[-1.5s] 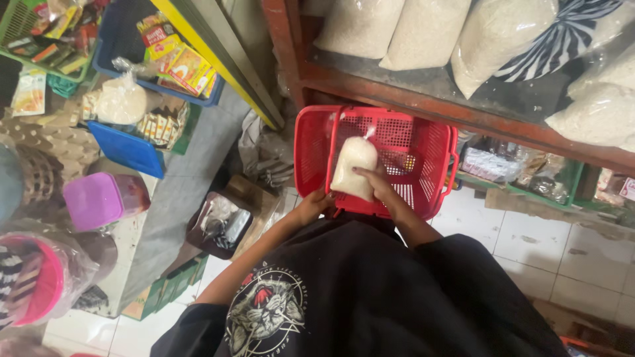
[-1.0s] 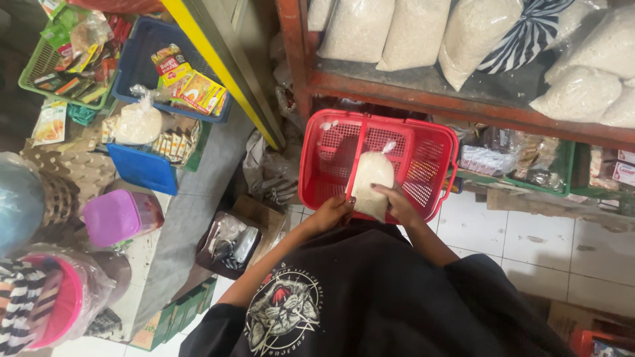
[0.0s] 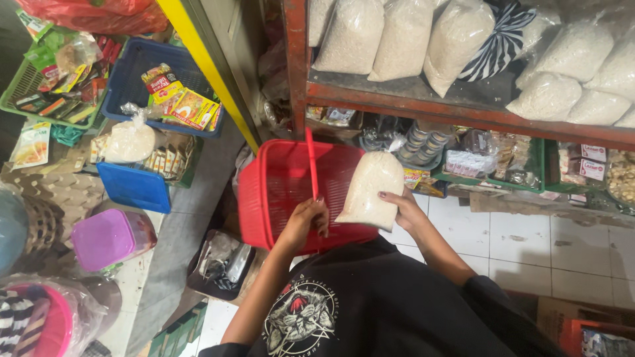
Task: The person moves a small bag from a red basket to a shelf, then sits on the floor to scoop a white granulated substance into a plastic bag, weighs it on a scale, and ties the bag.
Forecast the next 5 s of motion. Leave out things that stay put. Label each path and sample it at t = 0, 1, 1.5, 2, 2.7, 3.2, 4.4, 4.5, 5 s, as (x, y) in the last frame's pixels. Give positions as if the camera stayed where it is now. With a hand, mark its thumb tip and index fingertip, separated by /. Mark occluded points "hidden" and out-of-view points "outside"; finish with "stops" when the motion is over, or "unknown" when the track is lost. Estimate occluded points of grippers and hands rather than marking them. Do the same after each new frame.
small bag of white granules: (374, 189) outside outside outside hidden hidden hidden hidden hidden
red plastic shopping basket: (310, 194) (308, 174) (303, 175) (309, 175) (370, 210) (465, 237) outside outside outside
left hand: (320, 200)/(319, 216) (304, 185)/(302, 201) (304, 182)/(305, 197) (309, 187)/(308, 203) (391, 219)/(383, 235) (493, 259)/(477, 269) outside outside outside
right hand: (381, 195)/(379, 178) outside outside (374, 52)/(382, 24) (397, 240)/(410, 238) (500, 282)/(506, 280) outside outside outside

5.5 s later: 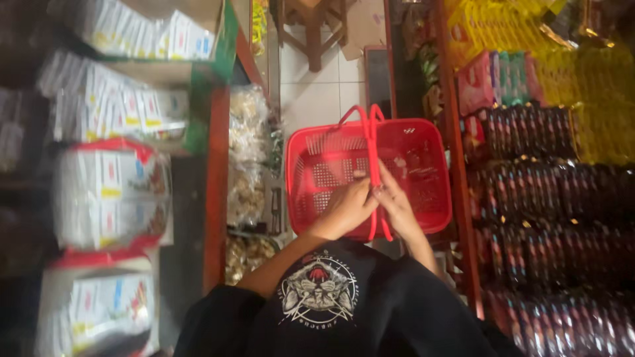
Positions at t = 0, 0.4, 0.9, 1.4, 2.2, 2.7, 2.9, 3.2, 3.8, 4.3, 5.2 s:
red plastic shopping basket: (367, 178) (341, 94) outside outside outside outside outside outside outside outside outside
left hand: (379, 193)/(374, 189) (362, 87)/(360, 89) outside outside outside outside outside outside outside outside outside
right hand: (373, 189)/(373, 158) (357, 79)/(360, 63) outside outside outside outside outside outside outside outside outside

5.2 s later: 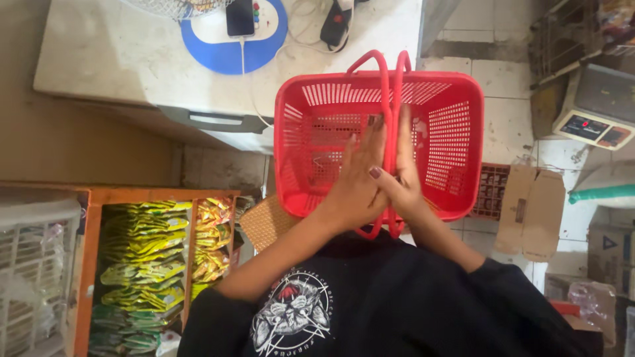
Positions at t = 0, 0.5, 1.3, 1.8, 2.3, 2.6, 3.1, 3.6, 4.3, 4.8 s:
red plastic shopping basket: (379, 146) (391, 139) (393, 134) (407, 117) (425, 115) (428, 123) (425, 128) (420, 125) (489, 76) (534, 103)
left hand: (394, 183)/(380, 123) (406, 168)/(386, 109) (416, 155)/(408, 100) (436, 140)/(430, 83) (450, 131)/(447, 74) (451, 133)/(450, 71) (448, 134)/(445, 74) (430, 134)/(427, 74) (503, 115)/(524, 83) (550, 145)/(581, 139)
right hand: (376, 173)/(400, 111) (392, 156)/(384, 119) (402, 146)/(414, 80) (428, 131)/(434, 71) (444, 124)/(449, 66) (450, 120)/(451, 63) (444, 123)/(446, 64) (419, 126)/(430, 71) (444, 140)/(480, 85) (475, 148)/(526, 120)

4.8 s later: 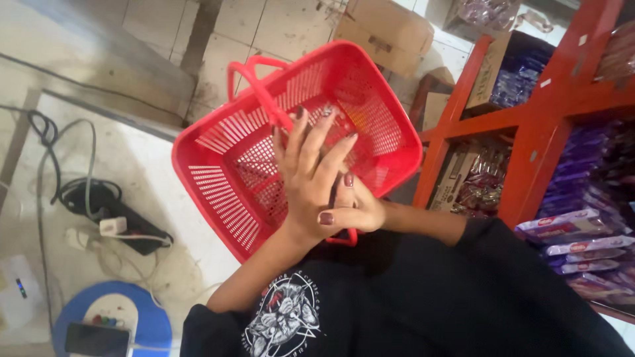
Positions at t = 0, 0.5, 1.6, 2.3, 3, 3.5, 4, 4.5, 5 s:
red plastic shopping basket: (296, 151) (289, 109) outside outside outside outside outside outside outside
left hand: (348, 169)/(350, 134) (336, 82)/(333, 55) outside outside outside outside outside outside outside
right hand: (326, 215)/(309, 144) (311, 150)/(287, 114) outside outside outside outside outside outside outside

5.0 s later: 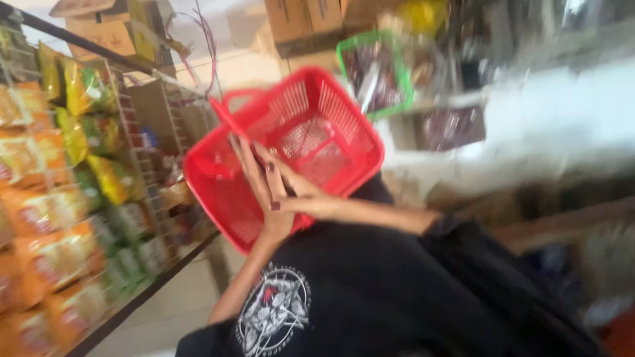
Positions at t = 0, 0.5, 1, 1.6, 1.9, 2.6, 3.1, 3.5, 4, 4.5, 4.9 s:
red plastic shopping basket: (285, 157) (327, 112) (258, 179) (259, 275) (264, 268) (259, 260) stops
left hand: (272, 170)/(242, 143) (292, 122)/(267, 121) (257, 196)/(260, 191) (240, 292)/(248, 288) (252, 288)/(254, 288) (283, 176)/(271, 176) (270, 175)/(256, 174) (278, 171)/(261, 171) (302, 169)/(291, 168) (336, 237)/(324, 232) (341, 245)/(329, 241)
right hand: (276, 213)/(263, 156) (306, 138)/(287, 119) (283, 215)/(260, 194) (267, 220)/(260, 217) (266, 168)/(260, 158) (252, 150)/(250, 151) (242, 146)/(243, 146) (233, 140)/(232, 124) (320, 163)/(311, 151) (392, 155)/(388, 140) (403, 148)/(400, 134)

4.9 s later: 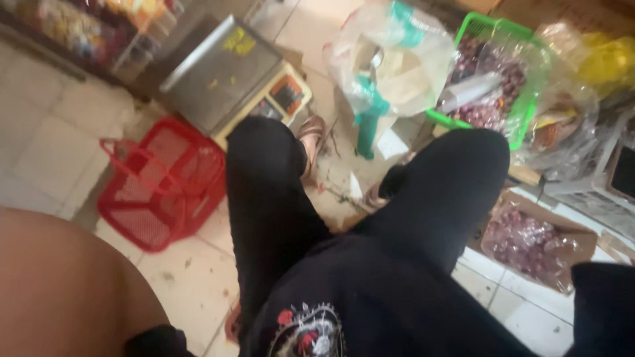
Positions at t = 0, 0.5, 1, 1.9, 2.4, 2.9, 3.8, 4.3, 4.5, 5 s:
clear empty plastic bag: hidden hidden (477, 83) (475, 94) (473, 69) (442, 72) (416, 67) (414, 66) (424, 68) (441, 53)
left hand: (238, 107)/(219, 61) outside (410, 63)/(404, 58) (394, 54)/(385, 35) (428, 86)/(427, 48) (409, 63)/(403, 74) (393, 38)/(394, 53) (413, 48)/(406, 27) (413, 69)/(413, 58) (388, 60)/(381, 59)
right hand: (507, 118)/(522, 84) (554, 91)/(574, 62) (451, 98)/(464, 84) (483, 94)/(484, 91) (495, 60)/(495, 56) (492, 61)/(494, 54) (454, 61)/(464, 41) (419, 52)/(419, 49) (436, 45)/(438, 39) (510, 27)/(520, 24)

